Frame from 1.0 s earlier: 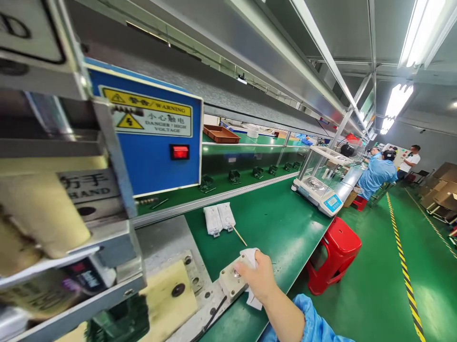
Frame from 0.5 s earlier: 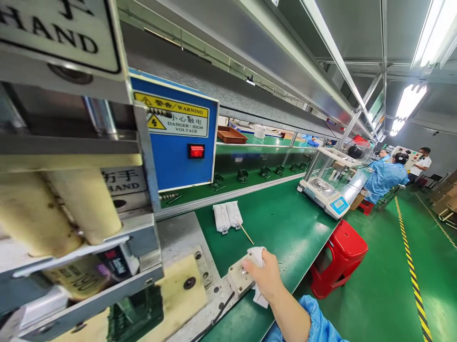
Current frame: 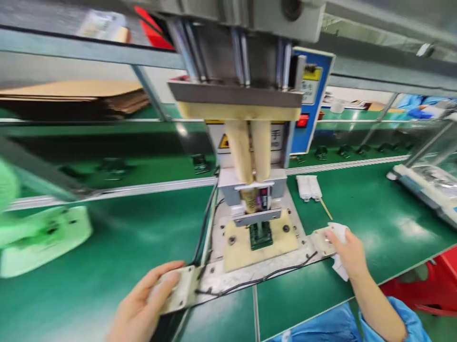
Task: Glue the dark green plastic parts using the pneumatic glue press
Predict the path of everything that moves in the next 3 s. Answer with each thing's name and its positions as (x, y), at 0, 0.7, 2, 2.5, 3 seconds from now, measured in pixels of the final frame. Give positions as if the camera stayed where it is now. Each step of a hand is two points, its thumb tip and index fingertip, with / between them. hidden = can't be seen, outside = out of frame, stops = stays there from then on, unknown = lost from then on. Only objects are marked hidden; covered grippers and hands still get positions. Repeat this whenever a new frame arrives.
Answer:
white wiping cloth: (338, 247) (339, 247) outside outside outside
dark green plastic part: (261, 235) (261, 235) outside outside outside

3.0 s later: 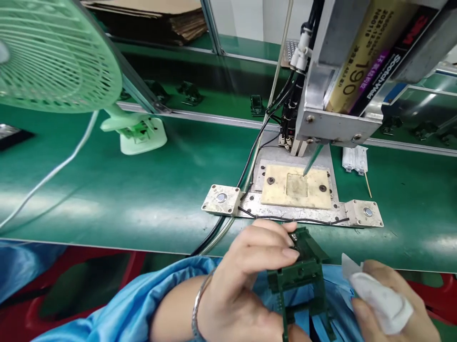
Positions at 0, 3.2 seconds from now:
white wiping cloth: (378, 299) (378, 220)
left hand: outside/(295, 255) (207, 149)/(204, 149)
right hand: (355, 296)/(357, 290) (370, 208)/(371, 225)

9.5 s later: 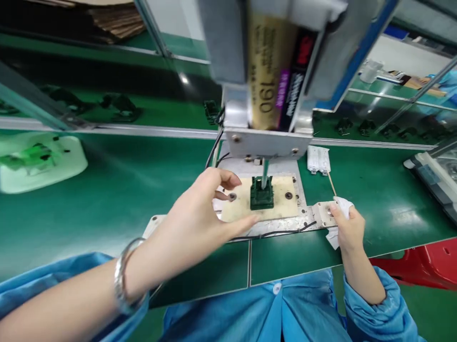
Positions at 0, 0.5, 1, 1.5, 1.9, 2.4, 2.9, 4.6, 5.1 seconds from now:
white wiping cloth: (339, 219) (335, 210) (339, 221) (319, 329) (280, 321) (294, 324) (309, 328) hidden hidden
dark green plastic part: (262, 194) (262, 194) (237, 246) (255, 296) (263, 292) (252, 324) (262, 327) (175, 109) (192, 111)
right hand: (330, 205)/(334, 201) (321, 199)/(326, 196) (338, 204)/(334, 202) (293, 339)/(300, 319) (279, 311)/outside unknown

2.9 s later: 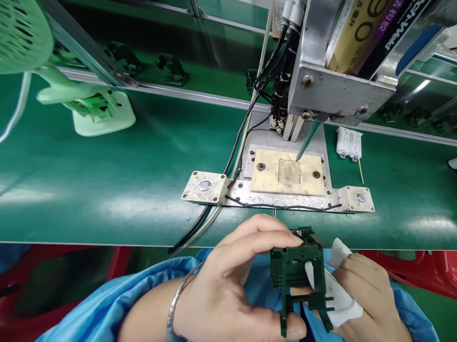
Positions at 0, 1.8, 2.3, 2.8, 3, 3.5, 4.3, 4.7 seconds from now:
white wiping cloth: (337, 290) hidden hidden hidden (371, 212) (371, 212) (362, 207) (360, 207)
dark green plastic part: (300, 277) (204, 67) (224, 72) stops
dark green plastic part: hidden (170, 65) (177, 66) (187, 130) (189, 135) (286, 178) (288, 169) (288, 169)
left hand: outside/(304, 245) (212, 66)/(203, 57) (185, 70)/(181, 72) (193, 136)/(189, 139) (191, 141)/(181, 132) (291, 177)/(286, 158) (218, 166)/(215, 160) (209, 171)/(210, 169)

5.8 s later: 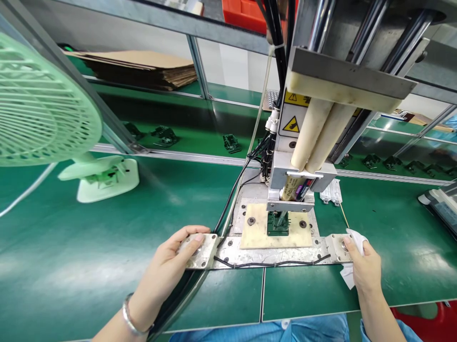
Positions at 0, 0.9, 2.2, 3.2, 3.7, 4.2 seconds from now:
white wiping cloth: (353, 255) (354, 254) hidden (354, 253) (356, 253) outside
dark green plastic part: (278, 223) (278, 223) (278, 223) (279, 220) (266, 283) outside
left hand: (207, 234)/(207, 232) (207, 234)/(207, 233) (209, 235)/(209, 235) (281, 236)/(276, 206) (279, 246)/(283, 269) (287, 335)/outside

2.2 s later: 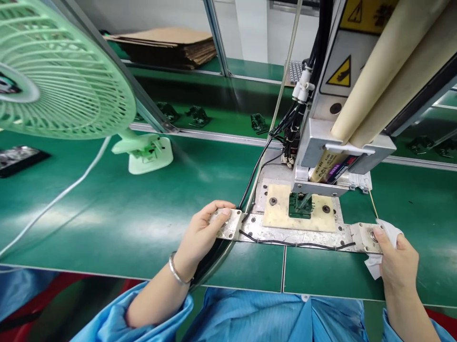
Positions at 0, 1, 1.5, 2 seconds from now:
white wiping cloth: hidden (381, 243) (383, 244) outside
dark green plastic part: (301, 205) (301, 202) (289, 261) outside
left hand: (233, 209)/(234, 209) (304, 218)/(298, 187) (304, 228)/(305, 250) (313, 316)/outside

